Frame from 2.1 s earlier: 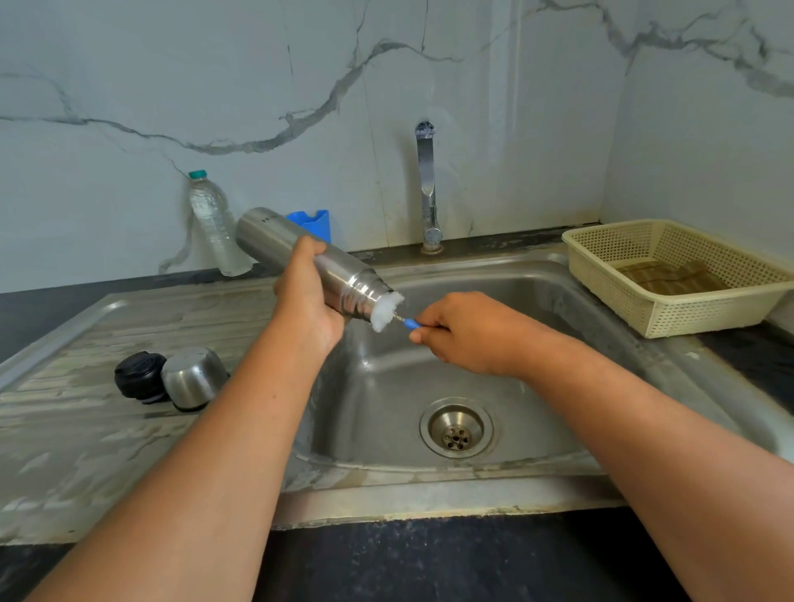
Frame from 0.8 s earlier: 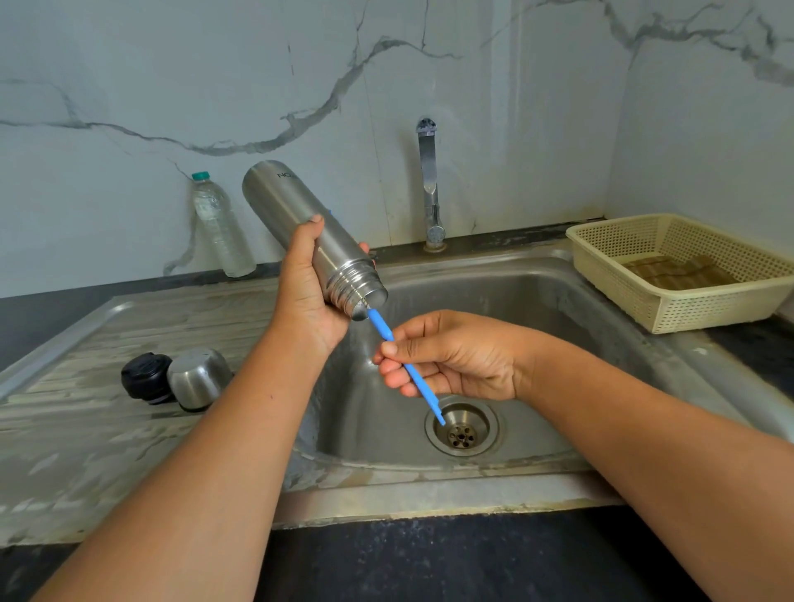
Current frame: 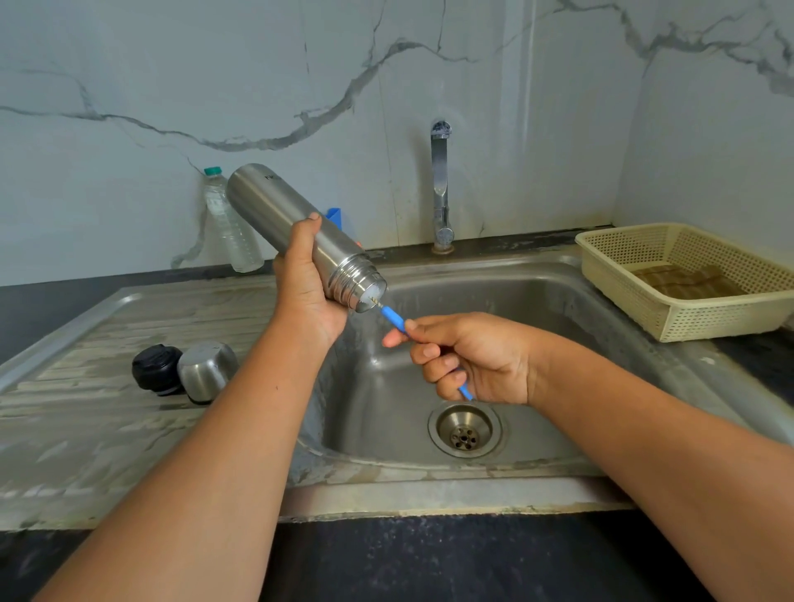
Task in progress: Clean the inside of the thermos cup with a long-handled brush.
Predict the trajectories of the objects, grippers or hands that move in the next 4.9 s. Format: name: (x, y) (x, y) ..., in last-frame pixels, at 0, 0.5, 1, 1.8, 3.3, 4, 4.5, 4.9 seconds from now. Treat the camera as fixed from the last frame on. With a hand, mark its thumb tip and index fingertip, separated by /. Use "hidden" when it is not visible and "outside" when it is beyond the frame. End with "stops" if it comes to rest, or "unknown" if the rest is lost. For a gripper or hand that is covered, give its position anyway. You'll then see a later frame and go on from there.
stainless steel thermos: (304, 233) (294, 233) (294, 232) (306, 237) (299, 227) (303, 233) (278, 243) (279, 243)
blue-handled bottle brush with white bristles: (385, 310) (386, 310) (381, 311) (389, 312) (412, 314) (407, 293) stops
left hand: (327, 217)/(324, 234) (322, 220)/(305, 239) (321, 217)/(312, 236) (328, 215)/(320, 237) (333, 213)/(328, 233) (348, 219)/(327, 236) (322, 219)/(308, 242) (330, 218)/(312, 243)
right hand: (406, 332)/(386, 347) (407, 328)/(399, 338) (404, 338)/(388, 352) (410, 337)/(401, 350) (419, 325)/(432, 351) (412, 313)/(446, 327) (421, 318)/(458, 322) (431, 315)/(456, 321)

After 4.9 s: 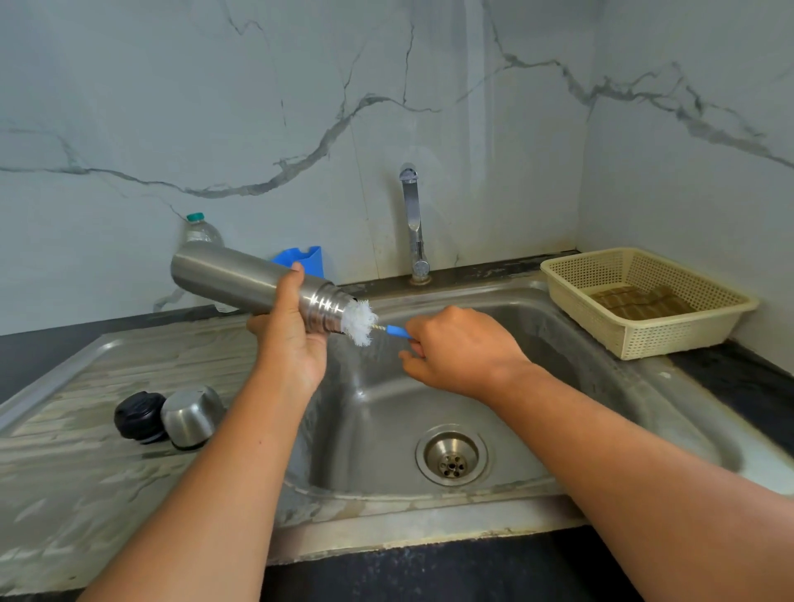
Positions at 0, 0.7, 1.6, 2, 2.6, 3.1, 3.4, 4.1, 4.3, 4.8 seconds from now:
stainless steel thermos: (261, 285) (264, 284) (301, 264) (300, 265) (294, 270) (269, 267) (318, 277) (289, 272) (288, 267) (309, 270)
blue-handled bottle brush with white bristles: (387, 329) (394, 327) (398, 314) (390, 317) (388, 322) (404, 322) (407, 323) (396, 323) (405, 319) (394, 323)
left hand: (309, 261)/(293, 283) (298, 252)/(301, 272) (334, 258)/(345, 271) (335, 260)/(344, 274) (329, 261)/(335, 278) (308, 253)/(317, 274) (346, 264)/(360, 280) (334, 263)/(336, 276) (326, 257)/(327, 272) (350, 269)/(345, 279)
right hand: (409, 347)/(432, 351) (414, 347)/(438, 349) (414, 339)/(435, 343) (409, 345)/(427, 346) (412, 343)/(427, 347) (434, 337)/(439, 343) (430, 346)/(438, 352) (427, 345)/(435, 352) (436, 334)/(440, 342) (423, 340)/(422, 345)

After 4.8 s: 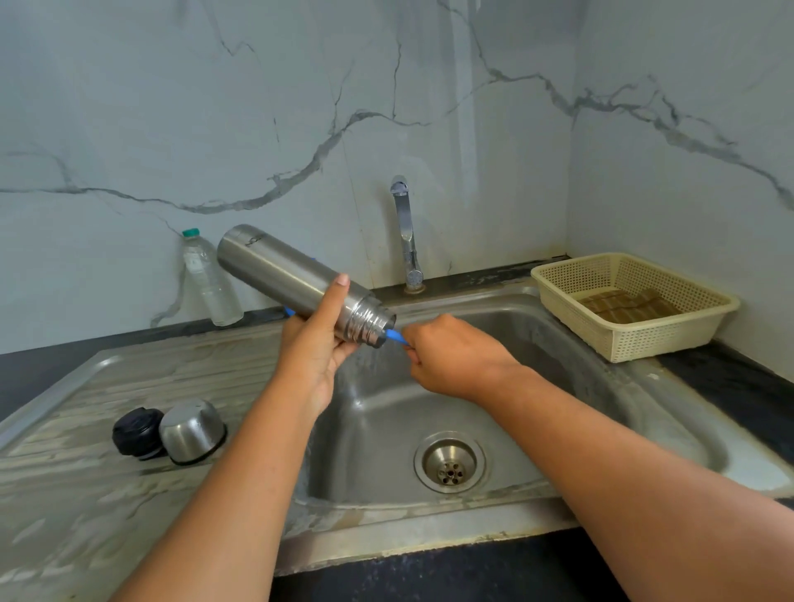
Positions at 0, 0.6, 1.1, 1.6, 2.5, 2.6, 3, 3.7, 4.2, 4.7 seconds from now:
stainless steel thermos: (304, 283) (312, 261) (280, 282) (256, 301) (309, 289) (318, 286) (294, 280) (261, 302) (303, 287) (289, 280)
blue-handled bottle brush with white bristles: (388, 333) (403, 321) (381, 334) (382, 341) (395, 334) (402, 329) (385, 337) (372, 348) (390, 333) (380, 337)
left hand: (344, 281)/(339, 291) (341, 273)/(353, 278) (320, 271)/(327, 278) (302, 276)/(309, 290) (338, 273)/(344, 286) (344, 280)/(352, 287) (333, 269)/(342, 271) (293, 269)/(309, 294) (326, 274)/(338, 283) (328, 272)/(334, 272)
right hand: (417, 348)/(416, 354) (420, 358)/(434, 355) (412, 359)/(422, 366) (427, 351)/(418, 356) (422, 348)/(425, 358) (426, 350)/(434, 358) (402, 382)/(420, 372) (411, 359)/(409, 366) (413, 348)/(416, 355) (400, 373)/(416, 374)

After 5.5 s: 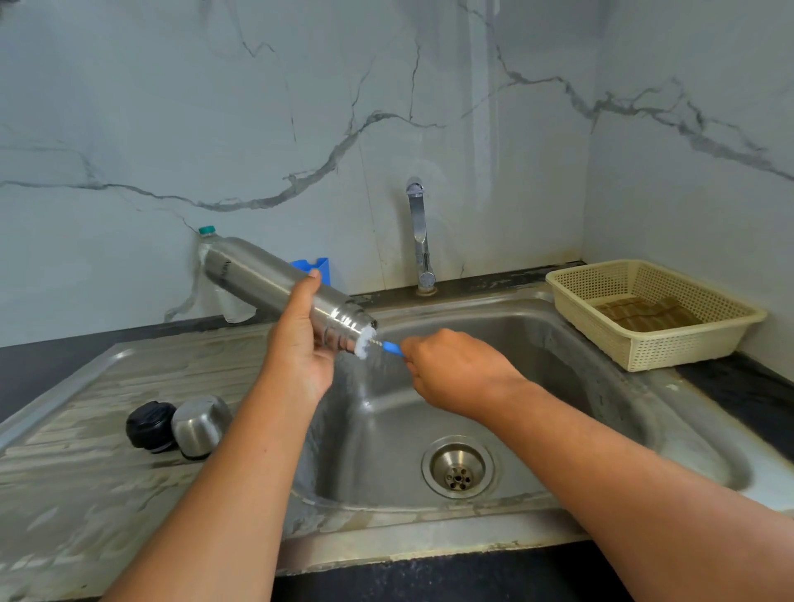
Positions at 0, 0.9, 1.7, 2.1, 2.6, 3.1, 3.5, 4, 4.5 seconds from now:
stainless steel thermos: (285, 293) (326, 266) (297, 283) (281, 290) (309, 290) (323, 281) (301, 255) (298, 283) (292, 296)
blue-handled bottle brush with white bristles: (385, 345) (409, 329) (406, 329) (404, 334) (394, 335) (412, 328) (396, 330) (383, 341) (391, 357)
left hand: (326, 275)/(327, 289) (353, 272)/(357, 273) (334, 273)/(331, 284) (320, 270)/(315, 286) (346, 278)/(339, 291) (357, 269)/(356, 281) (323, 265)/(356, 261) (327, 271)/(342, 277) (330, 285)/(336, 294)
right hand: (426, 359)/(419, 365) (425, 364)/(441, 364) (437, 342)/(442, 351) (438, 341)/(434, 347) (420, 348)/(420, 354) (436, 346)/(446, 357) (396, 377)/(431, 369) (395, 328)/(387, 377) (398, 363)/(404, 382)

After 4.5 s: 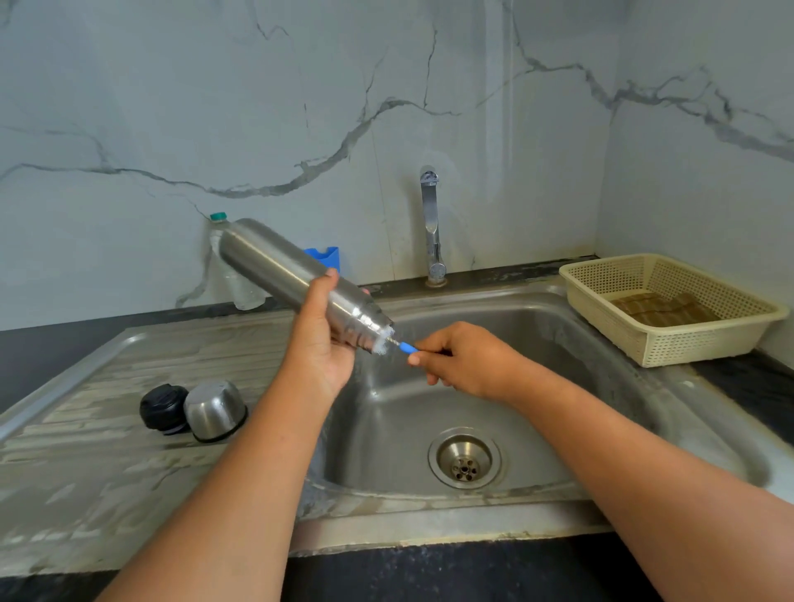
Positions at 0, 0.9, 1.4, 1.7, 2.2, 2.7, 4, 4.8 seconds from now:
stainless steel thermos: (304, 283) (297, 293) (314, 302) (313, 295) (277, 281) (295, 276) (300, 287) (295, 277)
blue-handled bottle brush with white bristles: (402, 346) (413, 309) (404, 309) (406, 310) (410, 321) (405, 328) (410, 311) (397, 314)
left hand: (341, 273)/(347, 282) (336, 264)/(338, 277) (352, 273)/(358, 287) (353, 273)/(354, 281) (322, 261)/(328, 268) (334, 259)/(337, 266) (341, 266)/(340, 274) (332, 260)/(337, 267)
right hand: (409, 353)/(414, 372) (441, 323)/(439, 322) (430, 329)/(427, 322) (425, 328)/(428, 327) (421, 316)/(439, 335) (410, 355)/(431, 352) (431, 313)/(432, 316) (411, 321)/(422, 324)

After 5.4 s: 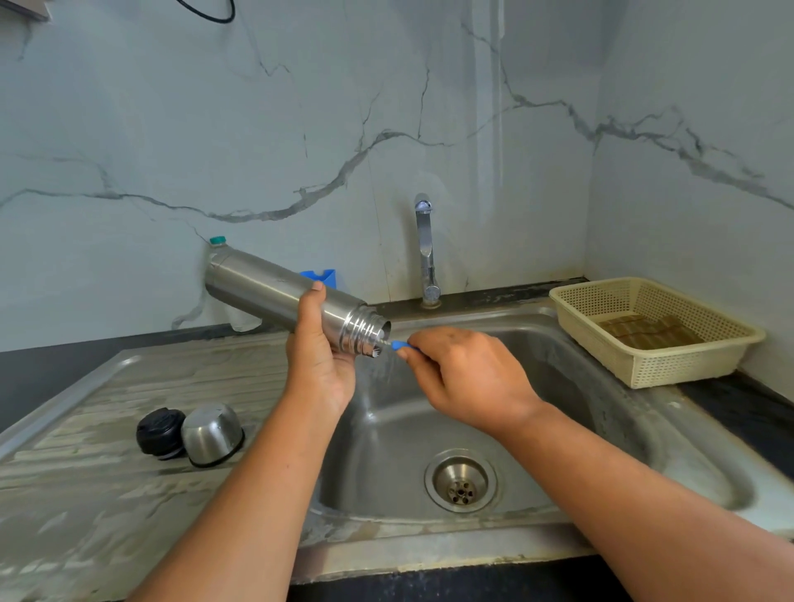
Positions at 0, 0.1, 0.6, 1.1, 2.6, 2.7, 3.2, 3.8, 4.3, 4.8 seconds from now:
stainless steel thermos: (294, 302) (285, 299) (293, 306) (311, 306) (261, 309) (262, 311) (260, 303) (258, 303) (252, 301) (275, 303)
blue-handled bottle brush with white bristles: (393, 345) (396, 343) (404, 342) (397, 345) (411, 352) (415, 337) (408, 373) (424, 338) (420, 370) (424, 360)
left hand: (326, 285)/(335, 290) (320, 282)/(329, 287) (327, 286)/(331, 293) (343, 290)/(347, 297) (303, 290)/(301, 299) (302, 288)/(303, 300) (286, 284)/(302, 288) (297, 280)/(301, 287) (283, 284)/(302, 284) (293, 284)/(307, 303)
right hand: (406, 348)/(419, 363) (412, 345)/(427, 364) (412, 344)/(432, 359) (402, 350)/(417, 360) (418, 365)/(429, 355) (430, 345)/(431, 343) (411, 358)/(415, 394) (436, 344)/(433, 341) (407, 360)/(408, 386) (417, 365)/(426, 376)

